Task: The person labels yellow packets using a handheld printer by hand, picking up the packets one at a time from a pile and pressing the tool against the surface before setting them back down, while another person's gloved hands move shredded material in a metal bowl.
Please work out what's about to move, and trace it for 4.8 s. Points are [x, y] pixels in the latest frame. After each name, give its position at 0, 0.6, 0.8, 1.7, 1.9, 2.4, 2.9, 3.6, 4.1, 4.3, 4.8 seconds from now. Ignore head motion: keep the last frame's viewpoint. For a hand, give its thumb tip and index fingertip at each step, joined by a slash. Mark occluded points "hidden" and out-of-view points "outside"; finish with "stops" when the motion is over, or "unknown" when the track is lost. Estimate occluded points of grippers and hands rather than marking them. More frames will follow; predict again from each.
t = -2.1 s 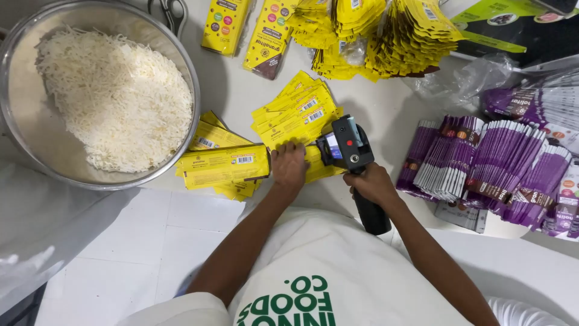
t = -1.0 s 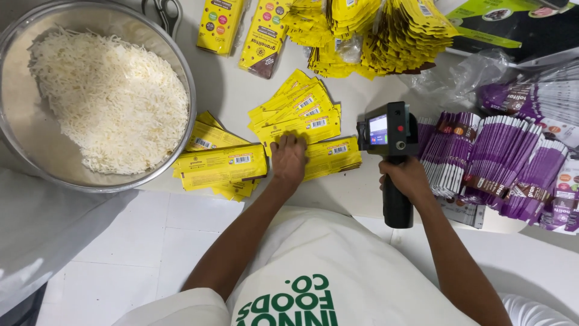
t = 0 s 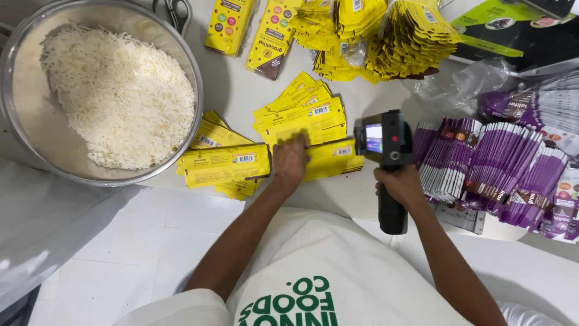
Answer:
black handheld printer: [387, 149] [370, 152] [397, 147] [408, 166] [409, 169] [375, 172] [381, 165] [374, 166] [392, 165] [362, 166] [390, 167]
yellow packet: [324, 157] [306, 128] [306, 128] hidden hidden hidden hidden hidden hidden hidden hidden
yellow packet: hidden [322, 161] [325, 155] [305, 109] [303, 109] [303, 109] [303, 109] [303, 109] hidden hidden hidden
yellow packet: hidden hidden hidden [335, 162] [335, 162] [335, 162] [330, 166] [312, 131] hidden hidden hidden
yellow packet: hidden hidden hidden hidden hidden hidden hidden [327, 169] [309, 126] [305, 122] hidden
yellow packet: hidden hidden hidden hidden hidden hidden hidden hidden [330, 169] [330, 169] [313, 132]
left hand: [306, 158]/[305, 150] [309, 159]/[307, 152] [310, 156]/[308, 153] [321, 131]/[308, 89] [326, 183]/[329, 143] [315, 169]/[313, 158] [313, 165]/[311, 159] [314, 172]/[311, 163] [298, 140]/[293, 128] [312, 168]/[309, 160] [296, 142]/[290, 129]
right hand: [370, 172]/[376, 180] [357, 177]/[362, 179] [377, 173]/[383, 176] [376, 180]/[397, 183] [379, 187]/[396, 191] [362, 197]/[365, 205] [362, 188]/[366, 195] [360, 190]/[365, 195] [372, 189]/[376, 197] [349, 191]/[354, 194] [370, 188]/[373, 196]

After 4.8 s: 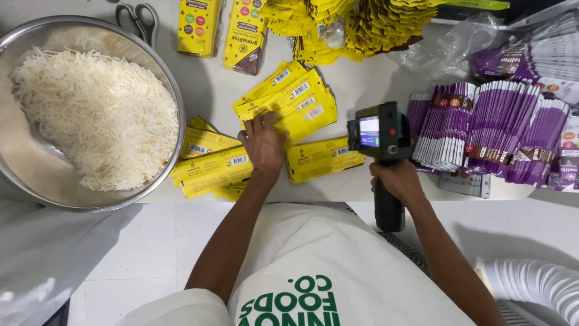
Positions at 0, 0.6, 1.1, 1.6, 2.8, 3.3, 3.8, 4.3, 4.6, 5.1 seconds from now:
black handheld printer: [384, 145] [387, 141] [364, 145] [351, 151] [394, 140] [381, 145] [370, 145] [351, 150] [375, 142] [352, 148]
yellow packet: [324, 158] [318, 142] [295, 122] [295, 122] hidden hidden hidden hidden hidden hidden
yellow packet: hidden hidden hidden hidden [326, 155] [298, 120] [296, 120] hidden hidden hidden
left hand: [285, 134]/[277, 122] [297, 146]/[292, 139] [305, 155]/[302, 153] [307, 161]/[301, 153] [307, 156]/[307, 148] [289, 132]/[285, 123] [307, 157]/[304, 150] stops
right hand: [366, 170]/[371, 177] [363, 168]/[375, 175] [353, 172]/[359, 177] [346, 178]/[351, 178] [371, 165]/[383, 167] [365, 171]/[373, 175] [358, 173]/[363, 174] [345, 178]/[351, 180] [362, 168]/[371, 172] [343, 177]/[350, 178]

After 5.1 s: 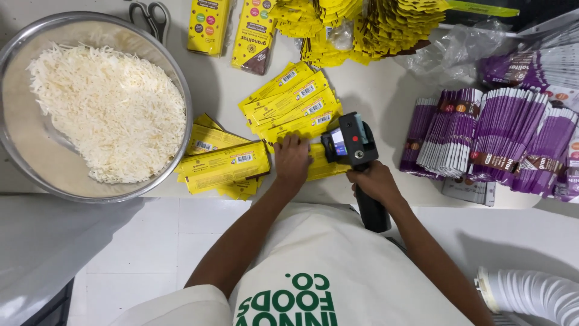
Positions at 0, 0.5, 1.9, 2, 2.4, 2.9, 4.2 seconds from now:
black handheld printer: [355, 150] [368, 149] [359, 149] [374, 147] [356, 149] [395, 145] [374, 146]
yellow packet: [322, 160] [299, 118] hidden hidden hidden hidden hidden
yellow packet: hidden hidden [324, 159] [325, 157] [305, 119] hidden hidden
yellow packet: hidden hidden hidden hidden [324, 160] [315, 129] hidden
left hand: [310, 159]/[306, 152] [308, 150]/[303, 139] [310, 160]/[307, 154] [310, 158]/[308, 151] [314, 155]/[312, 144] [298, 135]/[294, 131] [311, 155]/[308, 149]
right hand: [345, 179]/[352, 180] [353, 176]/[359, 181] [350, 177]/[357, 179] [360, 173]/[367, 179] [345, 176]/[351, 180] [376, 172]/[380, 176] [360, 173]/[365, 179]

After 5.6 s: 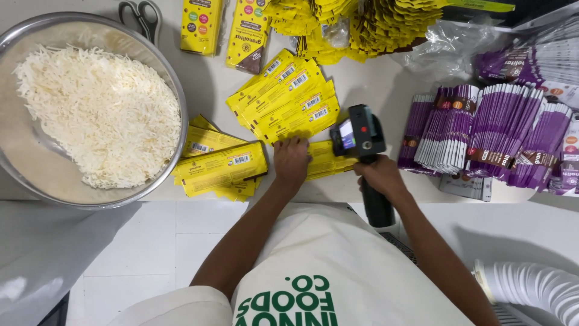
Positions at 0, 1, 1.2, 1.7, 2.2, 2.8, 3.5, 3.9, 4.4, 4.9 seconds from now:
black handheld printer: [364, 144] [393, 140] [395, 141] [357, 147] [386, 141] [379, 141] [376, 139] [348, 147] [392, 139] [346, 148]
yellow packet: hidden [325, 156] [325, 156] [325, 156] [308, 123] [294, 112] hidden hidden hidden hidden
yellow packet: hidden hidden hidden hidden [325, 156] [324, 155] [301, 122] hidden hidden hidden
yellow packet: hidden hidden hidden hidden hidden hidden [323, 154] [300, 112] [300, 112] hidden
yellow packet: hidden hidden hidden hidden hidden hidden hidden [319, 160] [326, 155] [295, 109]
left hand: [308, 157]/[306, 148] [307, 156]/[304, 147] [309, 153]/[305, 146] [309, 154]/[306, 147] [285, 130]/[279, 121] [304, 151]/[303, 149] [303, 150]/[301, 147] [308, 156]/[302, 150] [305, 155]/[302, 151] [307, 156]/[303, 146]
right hand: [352, 172]/[356, 175] [372, 168]/[382, 169] [375, 169]/[381, 172] [348, 175]/[351, 179] [369, 166]/[374, 176] [364, 169]/[368, 174] [358, 168]/[364, 174] [340, 174]/[346, 178] [368, 164]/[384, 162] [338, 178]/[344, 181]

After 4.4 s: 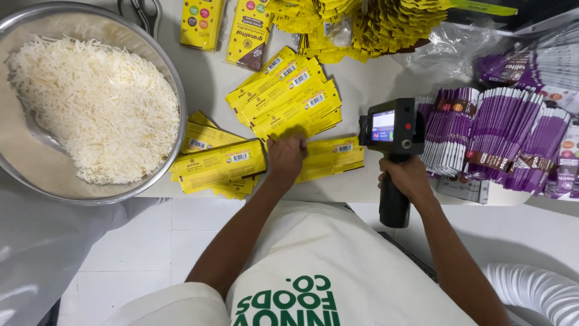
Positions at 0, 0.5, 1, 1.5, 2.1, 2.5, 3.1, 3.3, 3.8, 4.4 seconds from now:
black handheld printer: [393, 139] [347, 147] [384, 144] [346, 157] [361, 155] [371, 153] [348, 158] [369, 153] [376, 156] [386, 151]
yellow packet: [326, 154] [295, 107] hidden hidden hidden hidden hidden hidden hidden hidden
yellow packet: hidden [318, 160] [304, 115] [298, 112] hidden hidden hidden hidden hidden hidden
yellow packet: hidden hidden [322, 161] [322, 161] [303, 122] [304, 127] hidden hidden hidden hidden
yellow packet: hidden hidden hidden hidden [321, 160] [321, 160] [303, 117] [303, 117] hidden hidden
yellow packet: hidden hidden hidden hidden hidden hidden [319, 160] [319, 160] [299, 119] [297, 118]
left hand: [305, 153]/[302, 150] [306, 155]/[302, 145] [284, 125]/[275, 115] [306, 161]/[301, 157] [308, 157]/[302, 147] [306, 160]/[300, 153] [305, 162]/[301, 155] [304, 163]/[300, 156] [297, 139]/[291, 134] [304, 163]/[301, 156]
right hand: [368, 164]/[384, 163] [338, 178]/[343, 181] [367, 171]/[371, 179] [341, 182]/[347, 189] [350, 181]/[356, 191] [354, 178]/[361, 185] [340, 182]/[347, 189] [354, 179]/[362, 187] [362, 182]/[367, 190] [371, 176]/[375, 180]

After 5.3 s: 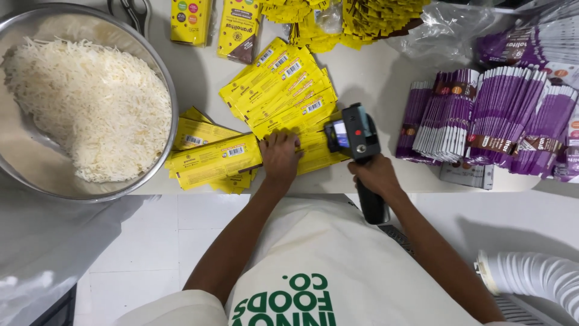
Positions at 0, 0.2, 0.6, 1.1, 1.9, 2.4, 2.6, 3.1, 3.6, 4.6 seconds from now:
black handheld printer: [356, 145] [382, 141] [349, 145] [388, 136] [403, 139] [401, 145] [385, 150] [346, 151] [370, 146] [354, 151]
yellow packet: [316, 152] [311, 128] [298, 109] [298, 109] hidden hidden hidden hidden hidden hidden
yellow packet: hidden [320, 152] [320, 152] [320, 152] [294, 87] [301, 114] [301, 114] [301, 114] hidden hidden
yellow packet: hidden hidden hidden hidden [327, 150] [327, 150] [326, 153] [316, 159] [291, 112] [292, 112]
left hand: [300, 152]/[296, 148] [287, 134]/[283, 133] [304, 152]/[300, 140] [304, 152]/[299, 144] [295, 100]/[292, 76] [331, 175]/[332, 132] [312, 156]/[308, 142] [308, 159]/[304, 152] [300, 143]/[296, 129] [310, 161]/[304, 150]
right hand: [348, 170]/[355, 177] [365, 164]/[371, 177] [341, 170]/[348, 174] [371, 162]/[375, 168] [377, 169]/[388, 166] [375, 171]/[389, 170] [369, 175]/[375, 182] [340, 178]/[348, 179] [355, 174]/[363, 180] [345, 178]/[353, 178]

